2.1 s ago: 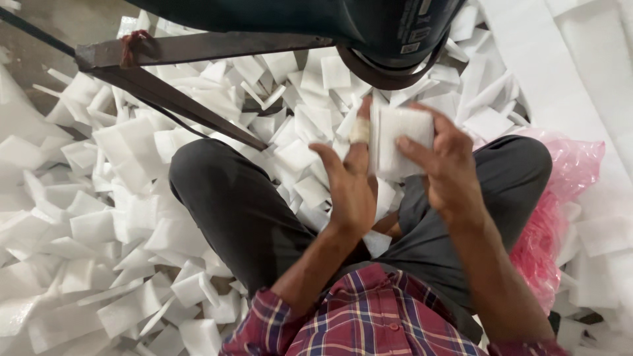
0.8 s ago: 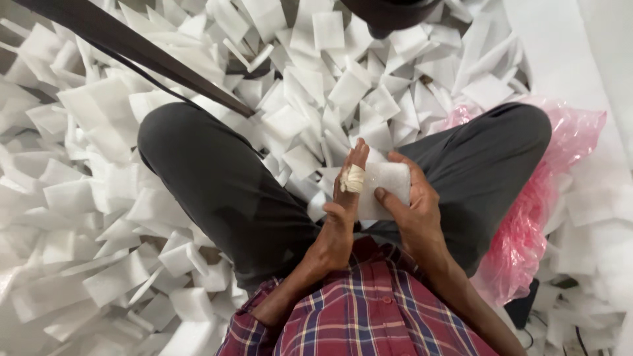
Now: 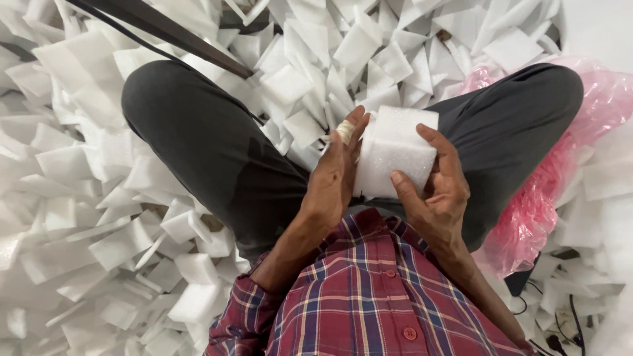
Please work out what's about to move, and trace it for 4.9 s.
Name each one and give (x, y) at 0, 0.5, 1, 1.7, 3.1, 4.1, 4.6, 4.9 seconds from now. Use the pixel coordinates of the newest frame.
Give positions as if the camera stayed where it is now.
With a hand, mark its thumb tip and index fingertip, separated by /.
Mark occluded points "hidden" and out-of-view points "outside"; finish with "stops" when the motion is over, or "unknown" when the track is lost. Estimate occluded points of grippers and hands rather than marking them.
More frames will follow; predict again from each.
white foam corner piece: (396, 153) (418, 154) (410, 188) (419, 149) (398, 171) (415, 149) (409, 148) (408, 146)
left hand: (334, 137)/(361, 112) (386, 189)/(389, 155) (381, 183)/(384, 162) (380, 134)/(379, 107) (367, 150)/(369, 136) (376, 157)/(365, 121) (386, 159)/(376, 118) (379, 151)/(370, 111)
right hand: (398, 172)/(425, 127) (429, 153)/(448, 120) (466, 181)/(460, 146) (434, 119)/(432, 108) (413, 144)/(411, 133) (430, 151)/(440, 127) (423, 140)/(438, 113) (420, 137)/(435, 113)

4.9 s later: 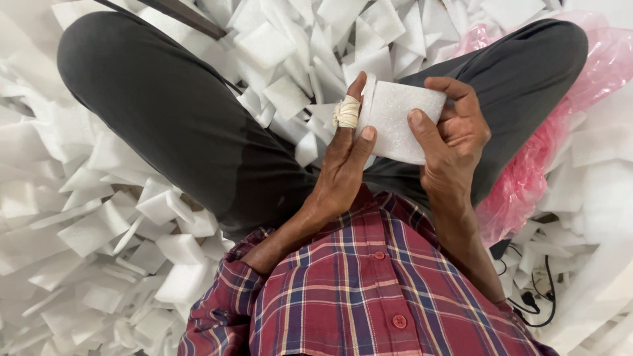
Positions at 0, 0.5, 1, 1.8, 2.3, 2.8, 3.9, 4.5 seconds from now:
white foam corner piece: (401, 121) (406, 116) (420, 63) (393, 93) (380, 132) (380, 134) (387, 99) (432, 0)
left hand: (370, 127)/(359, 81) (347, 125)/(365, 77) (299, 71)/(367, 5) (397, 123)/(362, 51) (381, 152)/(357, 101) (382, 157)/(357, 106) (370, 112)/(358, 74) (387, 23)/outside
right hand: (413, 111)/(430, 83) (406, 101)/(414, 81) (420, 40)/(419, 15) (388, 75)/(394, 56) (376, 115)/(379, 103) (375, 119)/(379, 109) (412, 103)/(416, 67) (461, 12)/outside

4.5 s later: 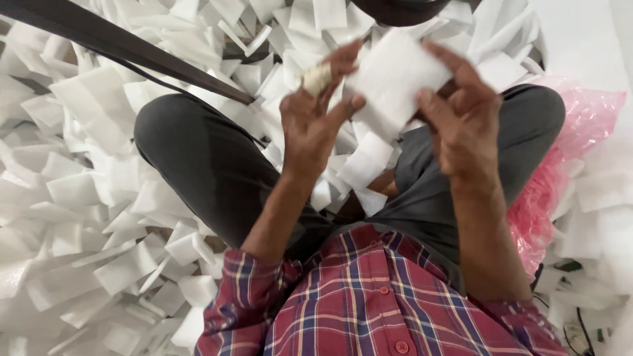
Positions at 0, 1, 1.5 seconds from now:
white foam corner piece: (396, 81) (370, 82) (348, 118)
left hand: (364, 98)/(356, 74) (347, 150)/(333, 111) (312, 132)/(321, 128)
right hand: (419, 88)/(425, 52) (392, 123)/(374, 119) (389, 136)/(375, 129)

